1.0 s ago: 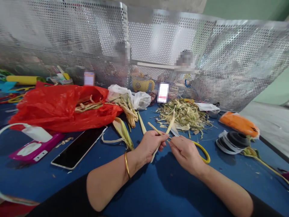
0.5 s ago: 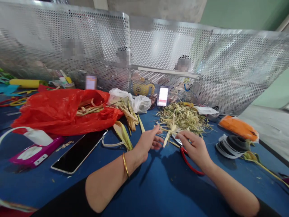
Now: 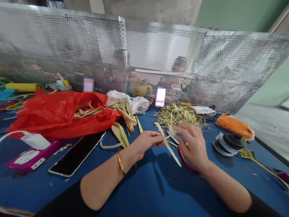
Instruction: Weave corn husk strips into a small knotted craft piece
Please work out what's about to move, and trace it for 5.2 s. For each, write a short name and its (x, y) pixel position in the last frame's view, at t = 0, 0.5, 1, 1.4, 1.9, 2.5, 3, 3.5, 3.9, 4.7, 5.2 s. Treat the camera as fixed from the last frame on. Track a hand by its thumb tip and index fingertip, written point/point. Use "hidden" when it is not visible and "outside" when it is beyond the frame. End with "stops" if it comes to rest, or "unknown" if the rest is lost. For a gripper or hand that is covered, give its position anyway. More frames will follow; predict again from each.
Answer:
knotted corn husk strips: (165, 139) (167, 135) (167, 137) (167, 139) (165, 140) (166, 144) (170, 155) (165, 143) (167, 140) stops
left hand: (167, 137)/(165, 141) (164, 134)/(165, 135) (165, 135)/(165, 137) (167, 136)/(167, 138) (166, 137)/(169, 142) (171, 142)/(169, 145) (172, 156)/(166, 168) (170, 144)/(170, 148) (173, 142)/(171, 145) (174, 144)/(173, 140) (172, 145)/(171, 142)
right hand: (177, 135)/(174, 131) (170, 141)/(172, 147) (169, 140)/(168, 144) (169, 143)/(168, 147) (170, 146)/(169, 151) (172, 141)/(171, 143) (169, 143)/(173, 149) (170, 147)/(168, 148) (171, 149)/(169, 149) (170, 145)/(167, 147) (168, 143)/(171, 146)

